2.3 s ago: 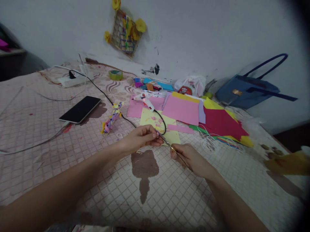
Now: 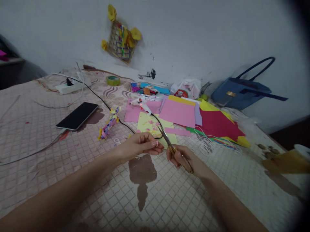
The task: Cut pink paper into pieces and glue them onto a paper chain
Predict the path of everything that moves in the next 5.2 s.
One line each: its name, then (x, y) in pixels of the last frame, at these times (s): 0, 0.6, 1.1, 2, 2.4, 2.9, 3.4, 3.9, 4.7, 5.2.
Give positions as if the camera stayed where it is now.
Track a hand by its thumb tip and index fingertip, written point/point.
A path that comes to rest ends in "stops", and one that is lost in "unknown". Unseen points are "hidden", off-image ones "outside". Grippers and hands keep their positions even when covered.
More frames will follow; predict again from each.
gold-handled scissors: (172, 148) (176, 143) (174, 145) stops
small pink paper piece: (156, 144) (162, 152) (163, 154) (162, 155) (163, 156) (163, 156) (162, 151) stops
left hand: (159, 144)/(157, 147) (164, 154)/(161, 155) (165, 156)/(162, 158) (164, 155)/(165, 160) (164, 157)/(166, 160) (164, 158)/(163, 158) (162, 150)/(160, 152) stops
right hand: (174, 152)/(170, 161) (166, 151)/(165, 152) (164, 154)/(165, 155) (164, 155)/(165, 155) (163, 155)/(164, 157) (162, 156)/(163, 155) (163, 153)/(164, 155) stops

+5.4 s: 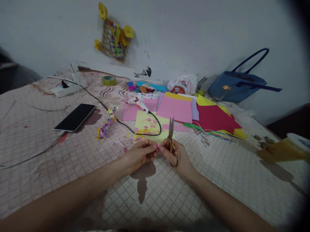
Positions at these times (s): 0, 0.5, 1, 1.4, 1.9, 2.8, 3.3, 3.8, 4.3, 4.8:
gold-handled scissors: (171, 141) (170, 149) (170, 155) (170, 155) (170, 156) (170, 155) (172, 159) (174, 162) stops
small pink paper piece: (159, 146) (152, 138) (151, 137) (151, 138) (150, 138) (150, 138) (149, 143) (149, 149) stops
left hand: (160, 147)/(158, 149) (154, 137)/(151, 139) (152, 137)/(150, 139) (153, 138)/(150, 140) (152, 138)/(149, 140) (152, 137)/(149, 139) (151, 143)/(150, 144) (151, 150)/(149, 150) stops
right hand: (159, 149)/(161, 150) (167, 151)/(168, 161) (166, 159)/(177, 167) (165, 162)/(177, 166) (165, 161)/(178, 165) (166, 160)/(177, 165) (169, 163)/(179, 171) (170, 169)/(185, 170) (172, 171)/(186, 170) (172, 173)/(185, 170)

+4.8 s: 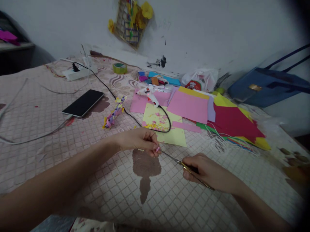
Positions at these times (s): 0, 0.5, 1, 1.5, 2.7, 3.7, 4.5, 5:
gold-handled scissors: (185, 166) (184, 165) (184, 163) (182, 156) (173, 135) (191, 131) stops
small pink paper piece: (158, 149) (158, 148) (158, 148) (158, 136) (162, 138) (162, 139) stops
left hand: (161, 150)/(158, 150) (161, 150)/(158, 150) (162, 149)/(158, 149) (162, 137)/(158, 137) (160, 138)/(160, 141) (163, 138)/(160, 141) (163, 141)/(162, 142) (163, 143)/(163, 144)
right hand: (180, 177)/(196, 176) (180, 175)/(196, 176) (180, 173)/(195, 174) (178, 162)/(185, 168) (164, 140)/(165, 142) (191, 131)/(191, 128) (165, 142)/(165, 144) (165, 143)/(165, 144)

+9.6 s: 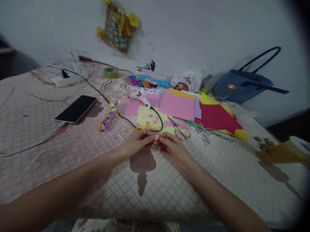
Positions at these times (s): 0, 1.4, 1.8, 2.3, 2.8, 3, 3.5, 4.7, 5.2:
left hand: (157, 137)/(156, 141) (155, 133)/(157, 142) (159, 140)/(158, 142) (158, 137)/(158, 141) (158, 138)/(157, 140) (157, 137)/(157, 141) (156, 140)/(156, 142) (158, 141)/(156, 145) (148, 126)/(147, 130)

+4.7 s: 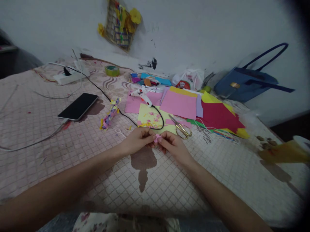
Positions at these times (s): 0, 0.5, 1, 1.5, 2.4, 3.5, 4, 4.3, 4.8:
small pink paper piece: (157, 139) (160, 136) (155, 140) (156, 137) (156, 138) (152, 142) (152, 142) (153, 140) (155, 136)
white string with pink paper flowers: (121, 133) (121, 133) (121, 133) (121, 133) (121, 133) (124, 141) (127, 140) (144, 139) (150, 144)
left hand: (159, 139)/(157, 143) (150, 123)/(148, 127) (158, 139)/(153, 144) (157, 135)/(155, 136) (157, 138)/(156, 136) (123, 136)/(118, 142) (128, 140)/(123, 141) (148, 139)/(144, 137) (156, 141)/(154, 136)

